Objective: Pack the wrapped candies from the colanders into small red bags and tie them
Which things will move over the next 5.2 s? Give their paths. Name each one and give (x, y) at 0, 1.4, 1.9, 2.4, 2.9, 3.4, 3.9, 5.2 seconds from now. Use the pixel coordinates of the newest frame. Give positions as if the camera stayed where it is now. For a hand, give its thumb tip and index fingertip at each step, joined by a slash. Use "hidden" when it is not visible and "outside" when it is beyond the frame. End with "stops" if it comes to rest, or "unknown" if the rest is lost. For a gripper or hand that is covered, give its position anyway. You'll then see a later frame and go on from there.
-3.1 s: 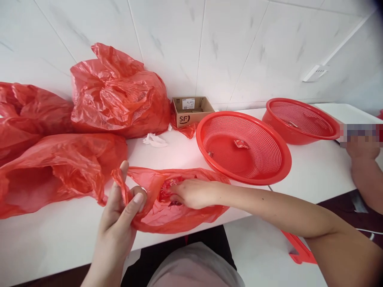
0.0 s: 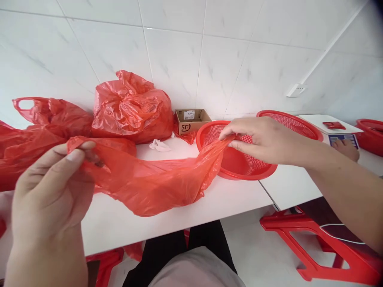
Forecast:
small red plastic bag: (159, 182) (173, 175) (168, 188) (171, 193) (170, 201) (169, 201) (170, 197) (168, 196)
left hand: (88, 151)/(86, 147) (162, 162)/(171, 163) (155, 181)/(162, 167) (161, 177)/(171, 167) (159, 191)/(162, 178) (165, 190)/(169, 181) (169, 180)/(173, 175) (163, 177)/(170, 180)
right hand: (234, 138)/(225, 141) (174, 152)/(164, 146) (184, 146)/(186, 153) (175, 168)/(175, 161) (179, 171)/(178, 162) (172, 180)/(169, 174) (174, 172)/(170, 171) (173, 157)/(168, 149)

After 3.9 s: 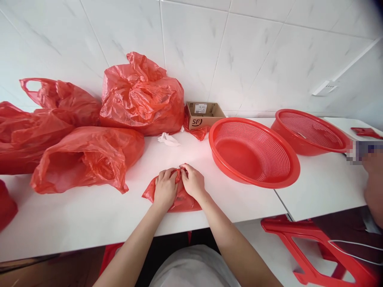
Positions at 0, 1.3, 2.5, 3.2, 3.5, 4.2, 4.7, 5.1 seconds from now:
small red plastic bag: (178, 195) (180, 200) (188, 207) (183, 212) (189, 213) (186, 212) (193, 189) (187, 210)
left hand: (177, 178)/(181, 172) (176, 179)/(182, 183) (172, 179)/(182, 187) (177, 179)/(182, 170) (185, 181)/(193, 179) (185, 177)/(193, 178) (186, 186)/(185, 184) (186, 197)/(183, 190)
right hand: (183, 170)/(178, 168) (187, 157)/(181, 147) (172, 209)/(165, 189) (207, 161)/(209, 158) (221, 160)/(222, 154) (209, 152)/(212, 158) (207, 170)/(212, 174) (192, 192)/(184, 185)

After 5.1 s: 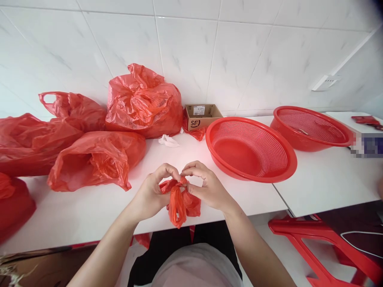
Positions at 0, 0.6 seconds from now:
left hand: (180, 190)/(177, 183) (177, 177)/(174, 170)
right hand: (187, 185)/(179, 179) (183, 178)/(180, 177)

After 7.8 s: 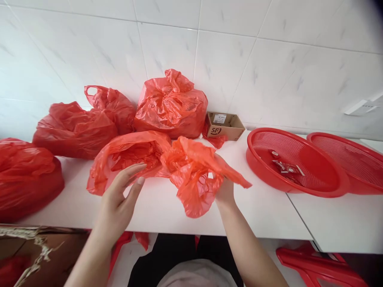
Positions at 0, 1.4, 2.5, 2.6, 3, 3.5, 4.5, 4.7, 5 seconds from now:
small red plastic bag: (196, 174) (209, 194) (223, 187) (221, 190) (213, 185) (219, 203) (225, 225) (226, 236) (219, 221)
red candy with white label: hidden (263, 158) (263, 158) (263, 158) (263, 158) (263, 158) (263, 158) (263, 158) (251, 163)
left hand: (144, 180)/(145, 168) (196, 191)/(185, 186) (191, 182)/(196, 163) (200, 186)/(201, 164) (185, 171)/(183, 155) (208, 188)/(207, 185) (197, 200)/(194, 186) (197, 199)/(191, 186) (194, 194)/(186, 180)
right hand: (208, 161)/(202, 156) (227, 189)/(222, 173) (251, 185)/(243, 175) (243, 185)/(231, 181) (243, 204)/(226, 199) (234, 225)/(216, 201) (257, 160)/(252, 148) (252, 167)/(243, 157) (250, 164)/(249, 162)

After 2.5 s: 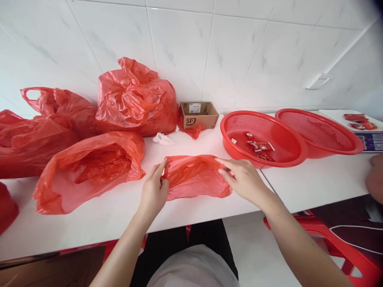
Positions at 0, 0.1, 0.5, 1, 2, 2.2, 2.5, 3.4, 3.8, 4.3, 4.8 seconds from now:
small red plastic bag: (195, 177) (193, 180) (187, 177) (196, 193) (200, 213) (201, 224) (194, 211) (190, 207) (193, 202) (188, 202) (178, 191)
red candy with white label: (234, 141) (234, 141) (234, 141) (234, 141) (234, 141) (234, 141) (225, 149) (180, 184) stops
dark red gold-patterned candy packet: hidden hidden hidden hidden (237, 169) (237, 169) (237, 169) (237, 169) (213, 161) (187, 176) (166, 188)
left hand: (163, 179)/(167, 159) (172, 181)/(172, 159) (153, 169)/(151, 153) (184, 181)/(183, 178) (169, 195)/(169, 182) (169, 195)/(166, 182) (165, 190)/(160, 177) (164, 198)/(159, 177) (162, 202)/(160, 187) (165, 210)/(171, 185) (157, 195)/(153, 178)
right hand: (221, 170)/(214, 162) (212, 172)/(201, 170) (219, 189)/(203, 188) (212, 210)/(193, 191) (225, 145)/(222, 133) (227, 152)/(219, 143) (225, 149)/(224, 148) (237, 173)/(230, 166) (219, 154)/(222, 158) unknown

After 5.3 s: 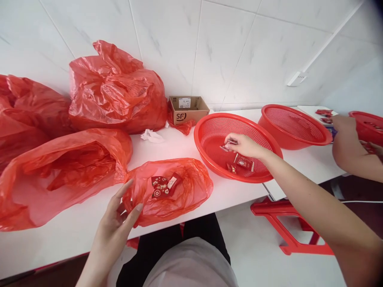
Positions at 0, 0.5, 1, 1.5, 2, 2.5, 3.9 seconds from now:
dark red Dove chocolate packet: (228, 147) (172, 198) stops
red candy packet with white edges: (244, 163) (244, 163) (231, 164) (217, 165) (204, 166) (171, 179) (171, 179)
left hand: (144, 201)/(133, 180) (140, 204)/(132, 183) (143, 204)/(136, 183) (143, 205)/(134, 184) (143, 203)/(130, 181) (140, 202)/(129, 180) (136, 209)/(124, 185)
right hand: (227, 147)/(224, 148) (191, 155)/(182, 152) (238, 170)/(238, 169) (242, 165)/(237, 157) (209, 161)/(200, 150) (231, 170)/(225, 161) (237, 154)/(231, 144)

